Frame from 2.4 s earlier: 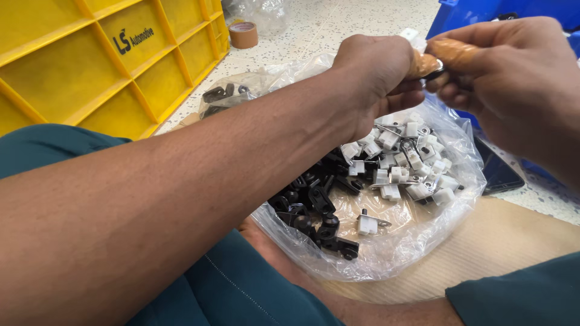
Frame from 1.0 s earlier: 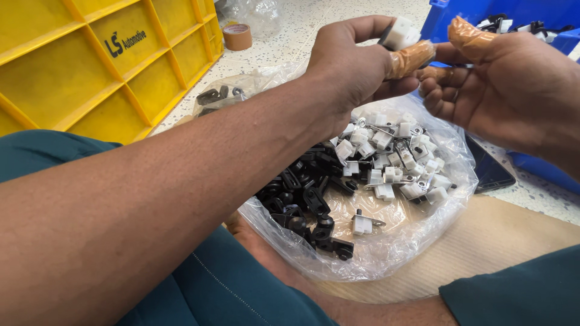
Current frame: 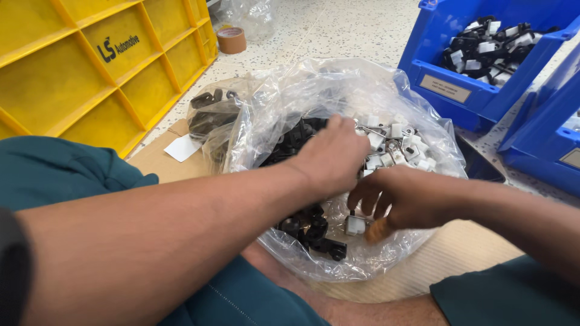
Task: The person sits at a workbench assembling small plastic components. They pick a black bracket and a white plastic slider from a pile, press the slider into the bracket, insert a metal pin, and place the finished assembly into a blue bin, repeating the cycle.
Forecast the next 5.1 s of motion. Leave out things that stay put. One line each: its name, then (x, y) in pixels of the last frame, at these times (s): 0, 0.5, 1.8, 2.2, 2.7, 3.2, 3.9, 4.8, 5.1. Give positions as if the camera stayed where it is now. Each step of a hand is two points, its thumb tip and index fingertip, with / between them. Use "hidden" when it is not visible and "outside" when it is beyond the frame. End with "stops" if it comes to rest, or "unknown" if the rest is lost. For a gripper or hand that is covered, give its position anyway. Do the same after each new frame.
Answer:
black oval bracket: hidden (326, 61) (413, 53) (396, 67) (393, 71) (408, 92) (422, 77) (409, 66) (384, 63)
white slider with metal plate: (356, 225) (365, 154) (412, 83) (410, 50) (401, 41) (406, 72) (433, 61) (422, 47) (400, 56)
left hand: (349, 171)/(352, 153) (335, 42)/(336, 46) (390, 58)/(402, 41) (386, 54)/(398, 70) (382, 66)/(389, 49) (398, 72)/(410, 80) (419, 42)/(425, 54) (401, 33)/(404, 66) (410, 65)/(410, 60)
right hand: (363, 244)/(346, 210) (364, 163)/(356, 158) (428, 62)/(402, 64) (417, 59)/(417, 42) (410, 61)/(407, 52) (431, 43)/(409, 47) (440, 13)/(409, 35) (428, 30)/(409, 47) (427, 65)/(412, 73)

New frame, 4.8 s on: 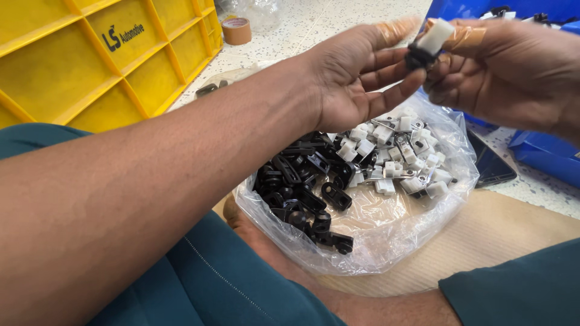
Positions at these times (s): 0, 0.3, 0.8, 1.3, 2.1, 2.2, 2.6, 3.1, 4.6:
black oval bracket: (420, 58) (394, 54) (407, 67) (434, 61) (436, 76) (426, 86) hidden hidden hidden
white slider with metal plate: (435, 37) (411, 47) (410, 40) (409, 34) (420, 41) (419, 53) hidden hidden hidden
black oval bracket: (336, 197) (336, 197) (336, 197) (336, 197) (336, 197) (336, 197) (348, 149) (365, 83) (408, 38)
white slider with metal plate: (412, 185) (412, 185) (412, 185) (412, 185) (412, 185) (412, 185) (412, 185) (410, 184) (430, 47)
left hand: (414, 23)/(415, 58) (421, 57)/(421, 52) (400, 60)/(410, 67) (411, 43)/(426, 60) (430, 56)/(433, 66) (418, 81)/(419, 82) (362, 184)/(367, 183) (366, 70)/(364, 79) (403, 55)/(409, 48)
right hand: (441, 20)/(420, 37) (438, 56)/(422, 65) (440, 38)/(412, 59) (445, 29)/(429, 37) (451, 34)/(428, 46) (447, 55)/(422, 56) (438, 122)/(415, 110) (414, 185)/(404, 179) (445, 55)/(432, 40)

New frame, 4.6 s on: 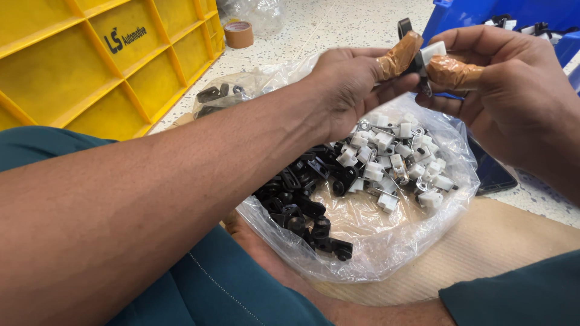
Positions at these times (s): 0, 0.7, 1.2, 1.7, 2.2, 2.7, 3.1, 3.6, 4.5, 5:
black oval bracket: (410, 45) (413, 66) (409, 66) (426, 86) (432, 75) (443, 79) (435, 97) (385, 56) (442, 83) (406, 49)
white slider with metal plate: (431, 54) (426, 48) (420, 33) (423, 65) (450, 57) (455, 60) (450, 79) (400, 51) (427, 45) (421, 42)
left hand: (404, 61)/(410, 55) (408, 57)/(417, 70) (388, 60)/(402, 41) (420, 53)/(435, 65) (416, 47)/(425, 53) (443, 40)/(449, 55) (444, 61)/(442, 79) (404, 63)/(407, 59) (432, 65)/(437, 71) (426, 67)/(420, 44)
right hand: (446, 63)/(433, 47) (430, 58)/(430, 45) (435, 54)/(417, 60) (445, 23)/(420, 45) (455, 48)/(428, 38) (461, 11)/(431, 27) (450, 30)/(428, 40) (447, 62)/(427, 69) (446, 37)/(425, 39) (456, 24)/(422, 53)

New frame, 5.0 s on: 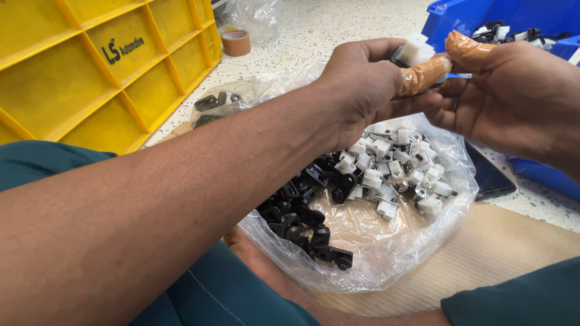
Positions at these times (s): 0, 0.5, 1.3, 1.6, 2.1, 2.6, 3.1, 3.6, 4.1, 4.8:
black oval bracket: hidden hidden (356, 54) (359, 48) (388, 78) (388, 60) (399, 46) (430, 42) (405, 75) (419, 96)
white slider with metal plate: (387, 209) (387, 209) (392, 153) (394, 131) (414, 88) (430, 57) (427, 55) (428, 83) (427, 51) (422, 76)
left hand: (422, 74)/(416, 51) (346, 130)/(345, 123) (342, 47)/(351, 42) (358, 47)/(367, 47) (386, 91)/(401, 76) (384, 75)/(389, 56) (392, 65)/(396, 57) (428, 55)/(421, 36) (393, 72)/(401, 62) (413, 74)/(423, 80)
right hand: (451, 31)/(417, 60) (514, 12)/(492, 24) (376, 224)/(385, 207) (417, 117)/(400, 100) (421, 73)/(416, 69) (427, 70)/(426, 54) (433, 62)/(417, 52) (446, 55)/(420, 56) (435, 59)/(423, 49) (449, 43)/(425, 47)

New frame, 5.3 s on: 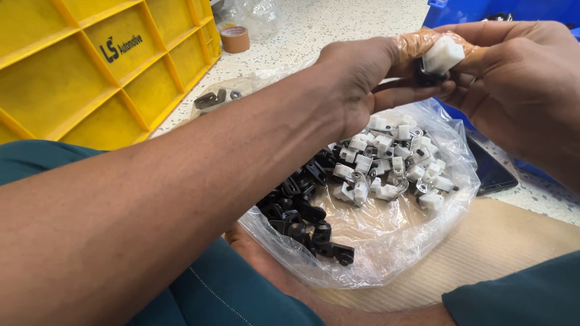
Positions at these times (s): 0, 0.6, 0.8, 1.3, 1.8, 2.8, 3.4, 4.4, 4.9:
black oval bracket: (429, 74) (433, 86) (438, 101) (411, 53) (430, 84) (429, 95) hidden hidden hidden
white slider with metal plate: (442, 55) (448, 69) (450, 82) (418, 33) (409, 50) (412, 63) hidden hidden hidden
black oval bracket: (340, 253) (340, 253) (340, 253) (340, 253) (340, 253) (340, 253) (341, 253) (383, 85) (405, 30)
white slider with metal plate: (388, 192) (388, 192) (388, 192) (388, 192) (388, 192) (388, 192) (387, 192) (411, 67) (420, 53)
left hand: (430, 38)/(434, 51) (434, 49)/(442, 66) (438, 67)/(438, 79) (412, 33)/(413, 57) (411, 65)/(424, 76) (415, 81)/(414, 86) (334, 246)/(326, 221) (380, 78)/(378, 86) (396, 51)/(404, 46)
right hand: (455, 43)/(428, 33) (456, 20)/(425, 32) (434, 38)/(410, 48) (446, 46)/(428, 52) (441, 58)/(427, 55) (443, 61)/(421, 74) (389, 185)/(390, 165) (424, 64)/(418, 54) (423, 65)/(420, 45)

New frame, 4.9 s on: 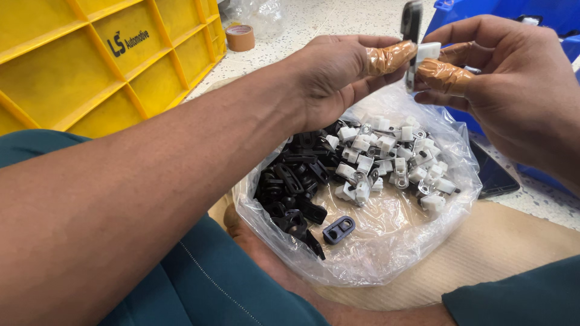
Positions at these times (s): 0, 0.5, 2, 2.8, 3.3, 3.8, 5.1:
black oval bracket: (411, 32) (400, 37) (418, 63) (434, 69) (441, 79) (444, 93) (434, 78)
white slider with metal plate: (426, 54) (424, 52) (417, 39) (444, 49) (455, 59) (461, 74) (419, 47)
left hand: (401, 52)/(409, 48) (383, 58)/(388, 50) (392, 53)/(399, 44) (428, 40)/(433, 52) (444, 47)/(449, 61) (445, 62)/(446, 74) (420, 55)/(435, 70)
right hand: (428, 68)/(425, 47) (425, 62)/(419, 47) (449, 60)/(426, 57) (462, 40)/(436, 34) (458, 27)/(426, 36) (448, 27)/(418, 44) (446, 41)/(432, 53)

